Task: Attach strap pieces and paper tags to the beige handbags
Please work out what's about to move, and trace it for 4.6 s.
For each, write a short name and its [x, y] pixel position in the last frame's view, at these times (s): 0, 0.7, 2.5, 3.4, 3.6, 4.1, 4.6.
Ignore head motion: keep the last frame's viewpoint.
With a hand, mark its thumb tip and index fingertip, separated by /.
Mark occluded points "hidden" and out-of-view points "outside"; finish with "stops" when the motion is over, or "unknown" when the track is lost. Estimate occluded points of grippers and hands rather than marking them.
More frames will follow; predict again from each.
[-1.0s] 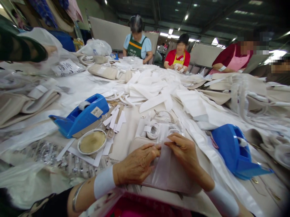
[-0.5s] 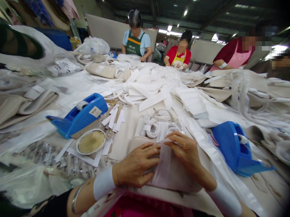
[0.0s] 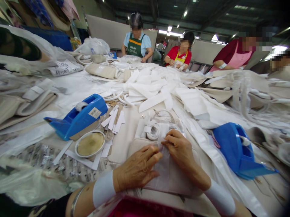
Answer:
translucent wrapping strip: [163, 166] [163, 162] [163, 144] [165, 158] [166, 163] [162, 165] [162, 165]
piece of clear tape: hidden hidden hidden [280, 188] [241, 174] [163, 146] [161, 142]
left hand: [158, 174]/[164, 158] [164, 174]/[165, 158] [164, 165]/[170, 152] [170, 167]/[174, 153] [169, 168]/[171, 154] [170, 172]/[171, 153] [169, 171]/[171, 155]
right hand: [164, 141]/[165, 146] [164, 139]/[165, 142] outside outside unknown

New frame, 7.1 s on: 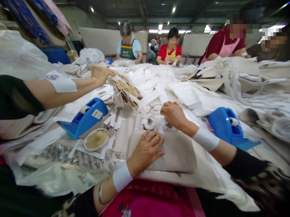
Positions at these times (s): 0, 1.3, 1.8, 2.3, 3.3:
beige handbag: [162, 151] [163, 151] [164, 155] [166, 158] [163, 153]
translucent wrapping strip: [159, 149] [159, 144] [160, 153] [162, 155] [160, 149]
left hand: [165, 154]/[166, 140] [150, 142]/[154, 132] [145, 141]/[139, 128] [155, 124]/[158, 113] [173, 107]/[174, 109]
right hand: [163, 113]/[162, 116] [181, 134]/[186, 123] [186, 140]/[184, 131] [187, 142]/[185, 133] [188, 146]/[187, 135]

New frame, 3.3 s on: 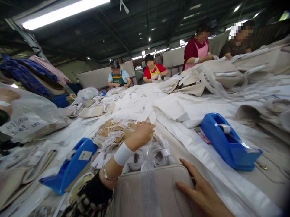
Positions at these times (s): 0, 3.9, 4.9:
beige handbag: [153, 194] [152, 156] [172, 177]
white foam strip: hidden [141, 107] [179, 157]
left hand: [154, 132]/[157, 132] [179, 159]/[173, 159] [173, 163]/[176, 161]
right hand: [178, 179]/[180, 160] [143, 101]/[145, 98] [187, 169]/[173, 149]

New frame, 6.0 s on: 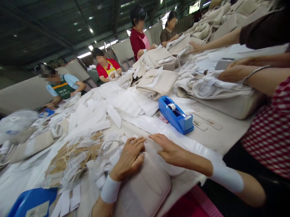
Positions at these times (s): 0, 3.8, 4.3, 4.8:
beige handbag: [143, 184] [129, 166] [135, 177] [142, 180]
left hand: [143, 156]/[145, 155] [145, 149]/[143, 151] [148, 150]/[144, 154] [159, 156]/[158, 156]

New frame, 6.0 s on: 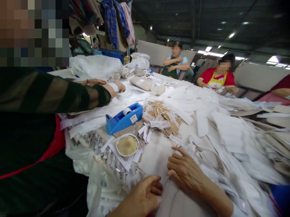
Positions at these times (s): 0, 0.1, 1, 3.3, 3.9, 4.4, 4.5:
beige handbag: [184, 202] [183, 201] [197, 184] [209, 176] [192, 197] [188, 196] [188, 198]
white foam strip: hidden hidden hidden [209, 103] [148, 194] [161, 190] [158, 194]
left hand: [163, 204]/[164, 180] [164, 206]/[164, 178] [176, 192]/[165, 157] [205, 111]/[202, 98] [156, 184]/[162, 163] [174, 176]/[179, 159] [170, 175]/[179, 162]
right hand: [167, 171]/[172, 176] [167, 171]/[172, 177] [166, 173]/[170, 176] [163, 168]/[172, 169] [186, 168]/[191, 181] [179, 166]/[182, 176] [175, 165]/[178, 174]

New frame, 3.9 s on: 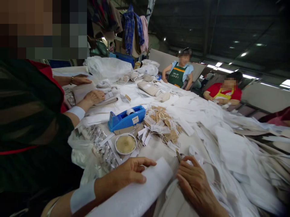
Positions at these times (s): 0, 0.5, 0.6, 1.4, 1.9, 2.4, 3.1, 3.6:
beige handbag: [181, 204] [177, 203] [177, 205] [177, 216] outside outside outside outside
white foam strip: [138, 193] [151, 194] [148, 197] [157, 187] [162, 182] [161, 189] hidden hidden
left hand: [147, 184]/[156, 166] [166, 183]/[174, 167] [163, 181]/[173, 169] [146, 199]/[156, 196] [160, 187]/[160, 181] [158, 197]/[164, 195] [175, 200]/[172, 178] [181, 196]/[171, 166]
right hand: [179, 174]/[182, 188] [172, 171]/[174, 183] [169, 170]/[170, 181] [168, 179]/[170, 187] [167, 178]/[170, 182] [164, 178]/[168, 182] [161, 176]/[166, 180] outside/[269, 205]

